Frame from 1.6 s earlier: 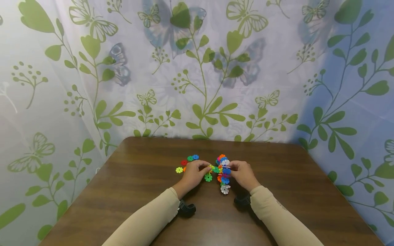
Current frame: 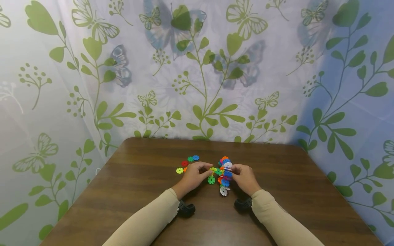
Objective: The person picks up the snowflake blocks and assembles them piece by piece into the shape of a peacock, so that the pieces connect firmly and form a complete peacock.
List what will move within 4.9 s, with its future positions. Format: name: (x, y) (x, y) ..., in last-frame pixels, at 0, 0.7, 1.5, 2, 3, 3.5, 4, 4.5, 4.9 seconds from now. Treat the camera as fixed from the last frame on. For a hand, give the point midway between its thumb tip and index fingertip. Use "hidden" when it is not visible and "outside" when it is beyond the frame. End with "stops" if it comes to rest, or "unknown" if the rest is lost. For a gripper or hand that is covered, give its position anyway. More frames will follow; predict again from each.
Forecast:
multicolored snowflake block peacock assembly: (223, 175) (227, 177) (231, 178) stops
orange snowflake block: (185, 169) (185, 169) hidden hidden (188, 170) (186, 176) (194, 180) (193, 170) (191, 170)
left hand: (215, 170) (215, 170) (211, 172) (207, 172) (183, 172) (182, 171) (185, 171) (188, 168) (189, 169)
right hand: (232, 174) (240, 177) (247, 178) (248, 177) (187, 170) (189, 179) (193, 183) (196, 170) (196, 170)

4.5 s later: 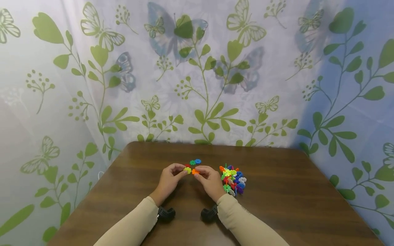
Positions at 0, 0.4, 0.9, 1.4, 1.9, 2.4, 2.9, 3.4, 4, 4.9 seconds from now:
yellow snowflake block: (188, 170) (189, 170) (190, 173) (191, 173) (193, 171) (194, 171) (195, 170) (196, 168) (195, 170) (199, 171)
red snowflake block: (188, 167) (188, 167) (188, 167) (188, 167) (187, 165) (186, 168) (188, 174) (191, 175) (192, 176) (191, 169)
left hand: (190, 170) (191, 170) (191, 173) (192, 172) (191, 165) (190, 169) (192, 177) (193, 176) (196, 177) (193, 170)

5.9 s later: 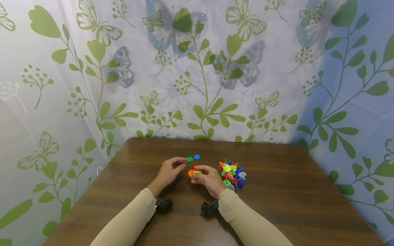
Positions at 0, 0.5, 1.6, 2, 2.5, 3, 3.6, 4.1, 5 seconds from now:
yellow snowflake block: (197, 173) (200, 169) (204, 168) (204, 166) (202, 167) (202, 168) (193, 168) (185, 170) (185, 171)
orange snowflake block: (191, 173) (193, 172) (198, 167) (198, 165) (197, 167) (196, 167) (189, 164) (184, 165) (185, 166)
red snowflake block: (193, 167) (194, 167) (200, 162) (201, 160) (200, 161) (200, 163) (193, 162) (186, 164) (186, 166)
green snowflake block: (190, 159) (190, 159) (191, 167) (192, 166) (191, 166) (192, 167) (185, 160) stops
left hand: (189, 163) (192, 162) (194, 167) (195, 167) (195, 167) (196, 168) (188, 159) stops
right hand: (195, 172) (198, 171) (202, 167) (203, 165) (201, 167) (200, 168) (197, 171) (196, 172) (195, 166)

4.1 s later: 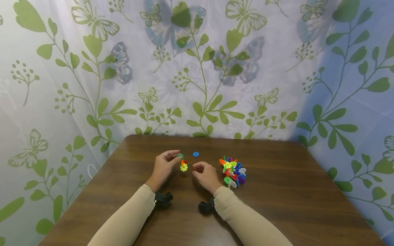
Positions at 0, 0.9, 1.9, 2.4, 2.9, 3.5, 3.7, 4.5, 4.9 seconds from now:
yellow snowflake block: (184, 167) (184, 169) (189, 173) (190, 176) stops
orange snowflake block: (183, 163) (184, 164) (188, 168) (190, 171) stops
green snowflake block: (181, 156) (182, 158) (188, 162) (190, 165) stops
light blue snowflake block: (196, 154) (196, 161) (195, 163) (194, 166) stops
left hand: (184, 154) (185, 157) (189, 161) (192, 165) (194, 166) stops
right hand: (195, 170) (194, 163) (198, 163) (197, 165) (198, 166) (205, 174) (221, 171) (246, 166) (233, 164)

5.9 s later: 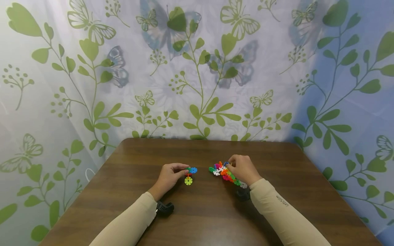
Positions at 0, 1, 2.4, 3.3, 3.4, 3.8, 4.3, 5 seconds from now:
multicolored snowflake block peacock assembly: (227, 174) (229, 177) (230, 174) (224, 172) (223, 172) (215, 173) (211, 176) (209, 176)
orange snowflake block: (188, 176) (189, 175) (189, 175) (191, 176) (192, 177) (195, 177) stops
green snowflake block: (190, 169) (190, 169) (190, 169) (192, 170) (193, 170) (196, 171) stops
light blue snowflake block: (193, 170) (194, 170) (194, 171) (196, 172) (197, 172) (199, 172) stops
left hand: (191, 170) (192, 170) (192, 170) (194, 171) (195, 172) (198, 172) stops
right hand: (231, 166) (232, 166) (233, 174) (229, 167) (228, 167) (220, 169) (215, 172) (214, 171)

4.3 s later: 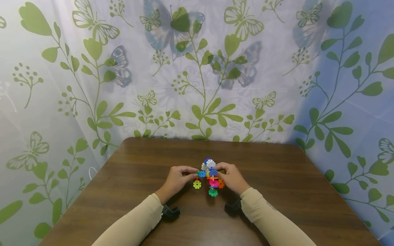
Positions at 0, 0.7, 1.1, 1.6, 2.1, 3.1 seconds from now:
multicolored snowflake block peacock assembly: (212, 177) (211, 177) (210, 177) (210, 178) (211, 178) (207, 171)
yellow snowflake block: (197, 184) (197, 185) (196, 184) (196, 185) (197, 186) (211, 187)
orange snowflake block: (198, 178) (198, 179) (197, 178) (197, 179) (198, 180) (207, 184)
left hand: (201, 174) (201, 174) (201, 173) (202, 174) (202, 175) (194, 164)

